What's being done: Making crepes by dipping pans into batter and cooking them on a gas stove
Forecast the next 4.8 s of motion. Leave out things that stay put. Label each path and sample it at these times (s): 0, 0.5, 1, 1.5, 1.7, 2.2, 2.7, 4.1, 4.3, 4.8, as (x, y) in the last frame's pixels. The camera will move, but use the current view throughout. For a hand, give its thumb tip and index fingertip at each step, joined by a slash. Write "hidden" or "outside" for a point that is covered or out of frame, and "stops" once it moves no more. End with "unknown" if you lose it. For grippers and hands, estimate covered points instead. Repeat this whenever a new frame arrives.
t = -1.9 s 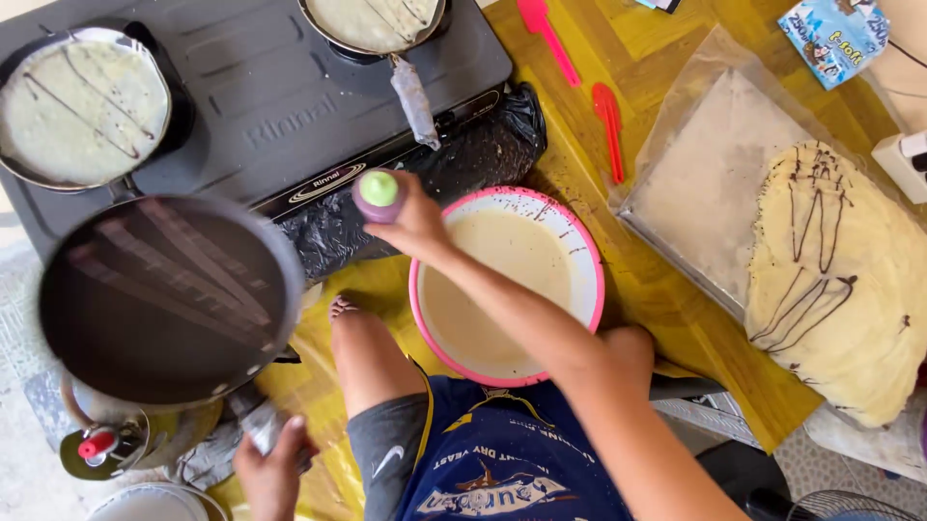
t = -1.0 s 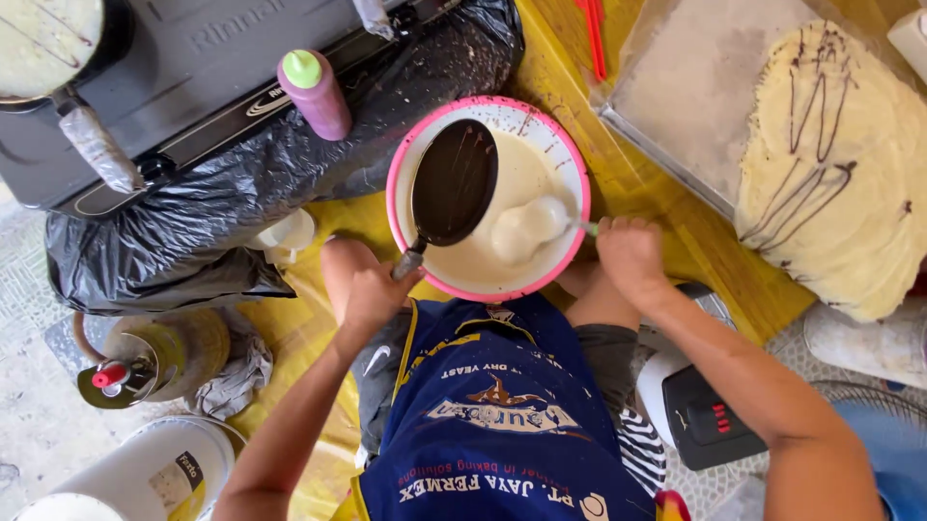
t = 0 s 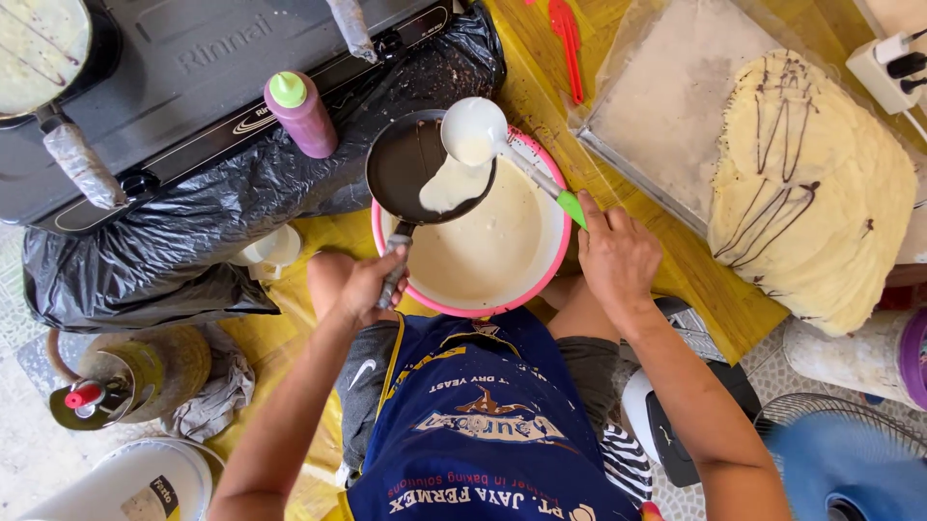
small black frying pan with wrapped handle: (429, 166) (455, 136) (499, 207) (527, 210) (532, 209) (460, 198) (452, 193) outside outside outside
small black frying pan with wrapped handle: (350, 26) (350, 26) (350, 26) (350, 26) (350, 26) (350, 26) (350, 26) (616, 1) (639, 132) (788, 154)
ladle with green handle: (530, 169) (524, 202) (544, 202) (573, 199) (561, 191) (566, 241) (527, 272) (562, 279) stops
left hand: (405, 249)/(407, 275) (454, 252)/(456, 269) (458, 275)/(441, 291) (467, 303)/(458, 317) (472, 306)/(463, 320) (410, 281)/(380, 279) (396, 270)/(366, 275) outside/(351, 25) outside/(340, 3) (398, 225)/(431, 265)
right hand: (590, 224)/(580, 197) (601, 263)/(588, 239) (584, 260)/(589, 232) (613, 267)/(619, 240) (599, 257)/(604, 231) (592, 282)/(594, 260) (551, 296)/(539, 286) (654, 163)/(622, 137) (687, 256)/(648, 234) (771, 270)/(815, 234)

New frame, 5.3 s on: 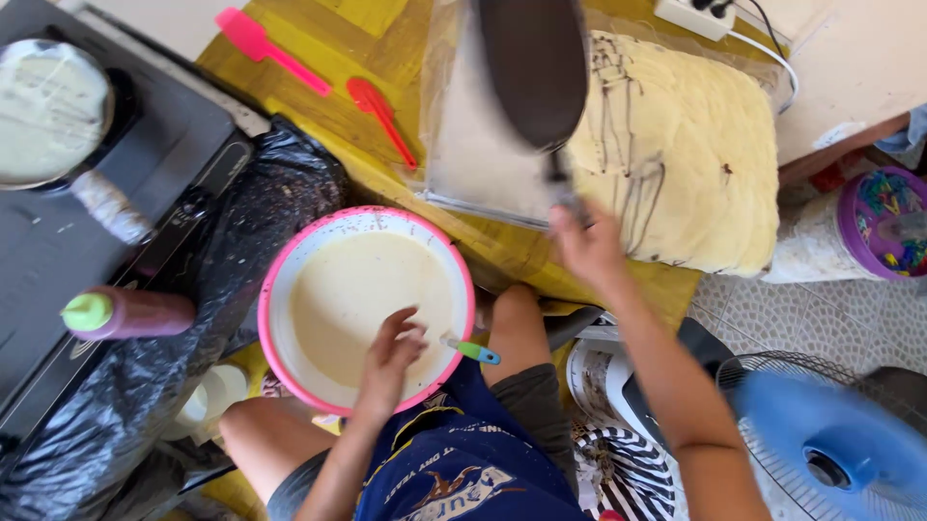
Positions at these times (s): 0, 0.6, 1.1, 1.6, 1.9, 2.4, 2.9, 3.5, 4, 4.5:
small black frying pan with wrapped handle: (532, 61) (24, 494) (276, 344) (419, 308) (392, 307) (11, 484) (259, 341) (318, 312) (288, 296) (305, 288)
purple squeeze bottle with green cap: (130, 313) (174, 294) (378, 323) (494, 313) (506, 303) (205, 292) (179, 287) stops
ladle with green handle: (466, 347) (466, 347) (466, 347) (466, 347) (466, 347) (475, 331) (480, 319) (478, 270) (402, 268) (385, 258)
left hand: (416, 332)/(413, 311) outside (344, 444)/(346, 470) (436, 401)/(431, 417) (417, 403)/(416, 418) outside (327, 461)/(324, 462) (326, 383)/(302, 398) (320, 353)/(330, 372) (367, 369)/(384, 377)
right hand: (564, 214)/(556, 204) (194, 335)/(211, 253) (369, 344)/(379, 282) (489, 332)/(499, 279) (480, 323)/(507, 272) (216, 321)/(202, 261) (474, 323)/(476, 305) (531, 273)/(530, 258) (479, 290)/(452, 271) (474, 288)/(444, 270)

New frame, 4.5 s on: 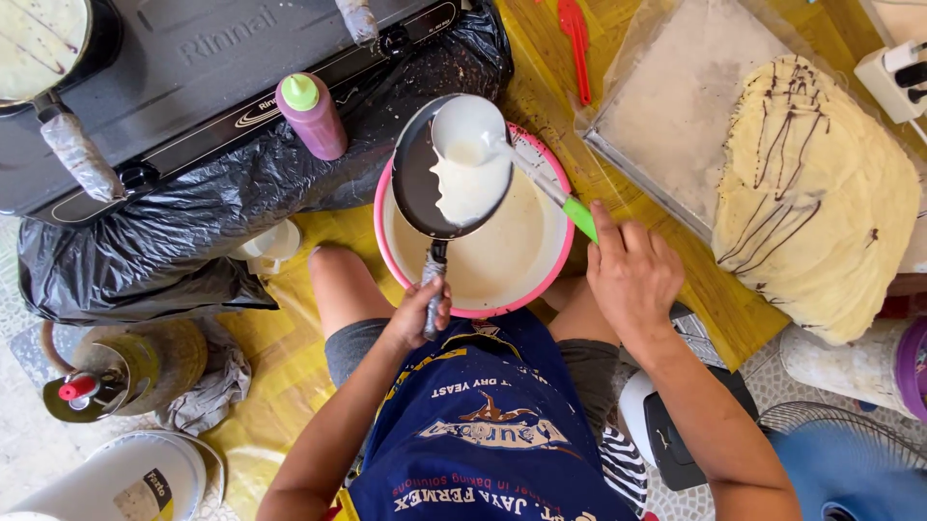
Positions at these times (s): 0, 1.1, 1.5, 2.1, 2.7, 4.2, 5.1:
small black frying pan with wrapped handle: (450, 166) (527, 204) (480, 194) (474, 213) (443, 188) hidden hidden
small black frying pan with wrapped handle: (32, 41) (32, 41) (32, 41) (32, 41) (32, 41) (746, 160) (522, 54)
ladle with green handle: (533, 174) (586, 205) (583, 232) (526, 283) hidden (572, 287) (572, 287)
left hand: (437, 275)/(445, 291) (466, 300)/(453, 310) (420, 277)/(394, 280) (398, 279)/(380, 277) (422, 290)/(404, 301) (37, 172)/(66, 162) (505, 280)/(485, 234)
right hand: (603, 237)/(594, 206) (621, 277)/(636, 248) (614, 282)/(622, 262) (550, 307)/(541, 293) (356, 254)/(344, 234) (697, 293)/(689, 275) (574, 223)/(541, 237)

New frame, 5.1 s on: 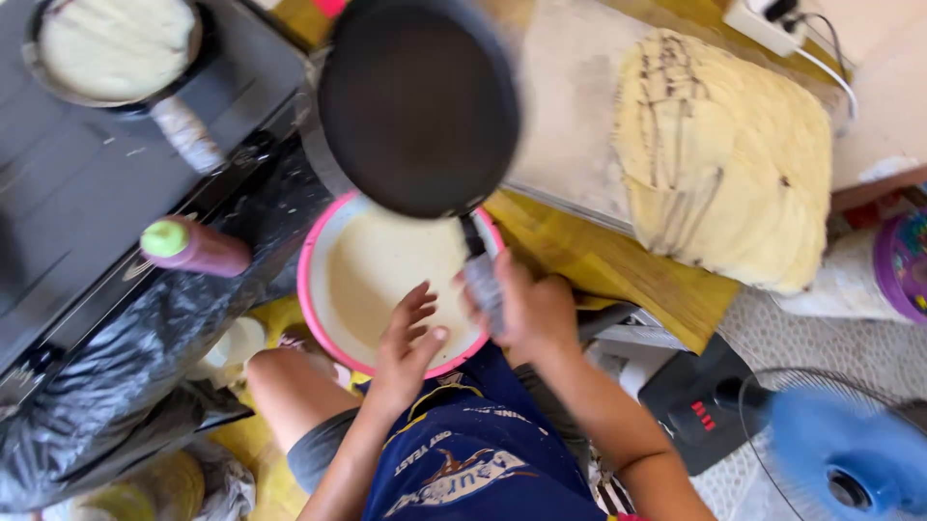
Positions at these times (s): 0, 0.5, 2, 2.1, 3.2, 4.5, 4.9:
small black frying pan with wrapped handle: (417, 104) (127, 275) (732, 66) (723, 69) (127, 376) (262, 252) (77, 393)
purple squeeze bottle with green cap: (196, 247) hidden hidden hidden (240, 216) (316, 209) (199, 211)
left hand: (444, 335)/(421, 289) (323, 399)/(307, 400) (679, 142)/(670, 119) (677, 147)/(666, 125) (272, 471)/(268, 483) (336, 393)/(335, 400) (278, 460)/(268, 454)
right hand: (507, 255)/(481, 275) (486, 248)/(481, 254) (724, 154)/(736, 127) (727, 162)/(735, 138) (257, 235)/(286, 179) (361, 229)/(360, 167) (239, 253)/(256, 176)

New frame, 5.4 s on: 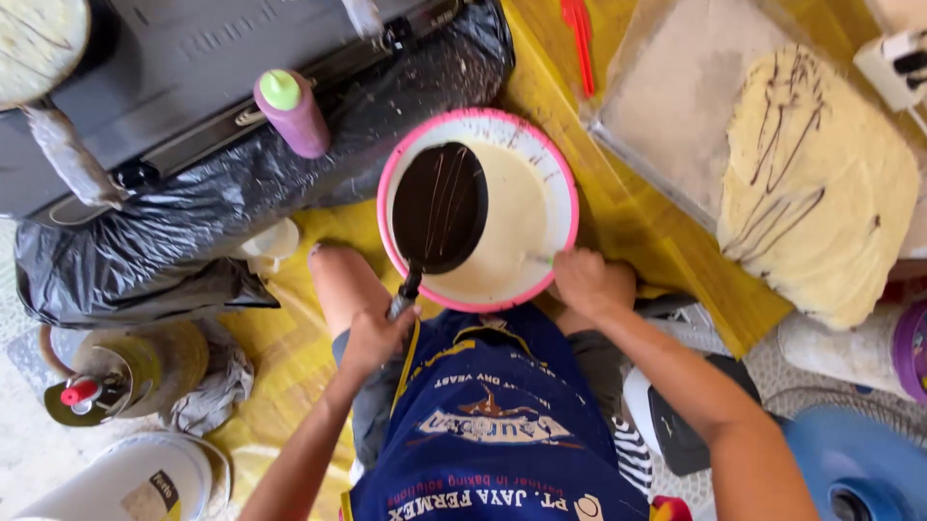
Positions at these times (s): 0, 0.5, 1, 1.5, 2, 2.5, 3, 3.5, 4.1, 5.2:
small black frying pan with wrapped handle: (362, 14) (362, 14) (362, 14) (362, 14) (362, 14) (362, 14) (362, 14) (362, 14) (362, 14) outside
small black frying pan with wrapped handle: (439, 207) (450, 195) (438, 171) (442, 164) (507, 216) (533, 218) (543, 229) (534, 227) (467, 208) outside
ladle with green handle: (547, 260) (576, 245) (546, 200) (547, 208) (581, 217) (607, 229) (620, 198) (594, 203) (536, 281) (554, 292)
left hand: (417, 314)/(396, 343) (406, 274)/(378, 283) (407, 248)/(405, 272) (443, 286)/(447, 297) (469, 274)/(457, 294) (475, 321)/(463, 327) (473, 322)/(465, 335) (460, 323)/(450, 332) (386, 296)/(362, 296) (396, 113)/(401, 124)
right hand: (563, 267)/(568, 273) (632, 274)/(627, 251) (604, 248)/(595, 218) (619, 260)/(603, 231) (613, 276)/(617, 244) (646, 292)/(648, 263) (647, 274)/(653, 246) (618, 273)/(629, 243) (557, 306)/(550, 291) outside

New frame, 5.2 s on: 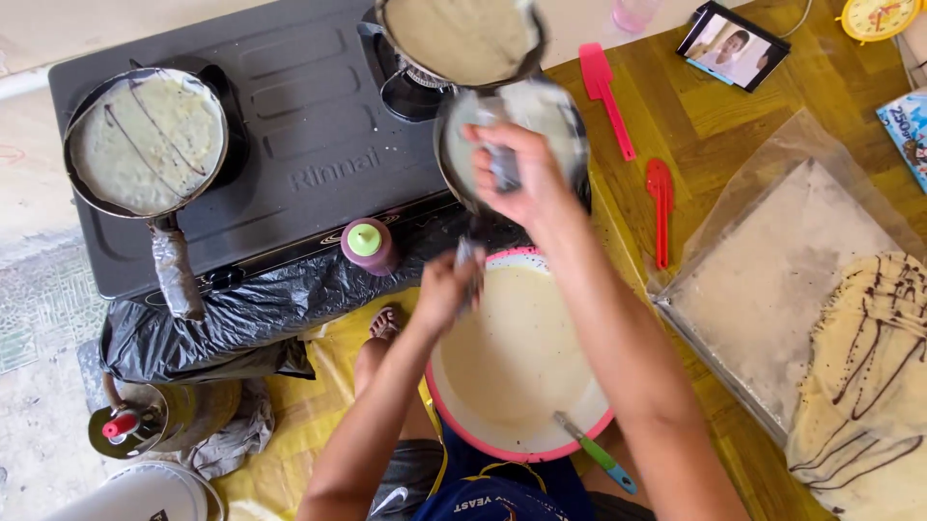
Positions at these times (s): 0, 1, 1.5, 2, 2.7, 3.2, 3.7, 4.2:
small black frying pan with wrapped handle: (461, 26) (882, 392) (872, 330) (142, 333) (510, 379) (585, 418) (332, 289) (305, 324)
small black frying pan with wrapped handle: (513, 145) (437, 192) stops
purple squeeze bottle with green cap: (369, 246) (369, 246) (369, 246) (369, 246) (600, 466) (677, 468) (519, 290) (382, 213)
left hand: (478, 257)/(480, 263) (456, 337)/(485, 376) (604, 451)/(596, 398) (284, 486)/(272, 478) (462, 465)/(445, 485) (524, 494)/(502, 505) (362, 438)/(361, 445) (344, 480)/(340, 487)
right hand: (492, 138)/(473, 135) (816, 504)/(882, 493) (726, 420)/(721, 427) (400, 306)/(437, 270) (556, 461)/(591, 409) (630, 479)/(674, 450) (484, 313)/(517, 268) (480, 351)/(504, 315)

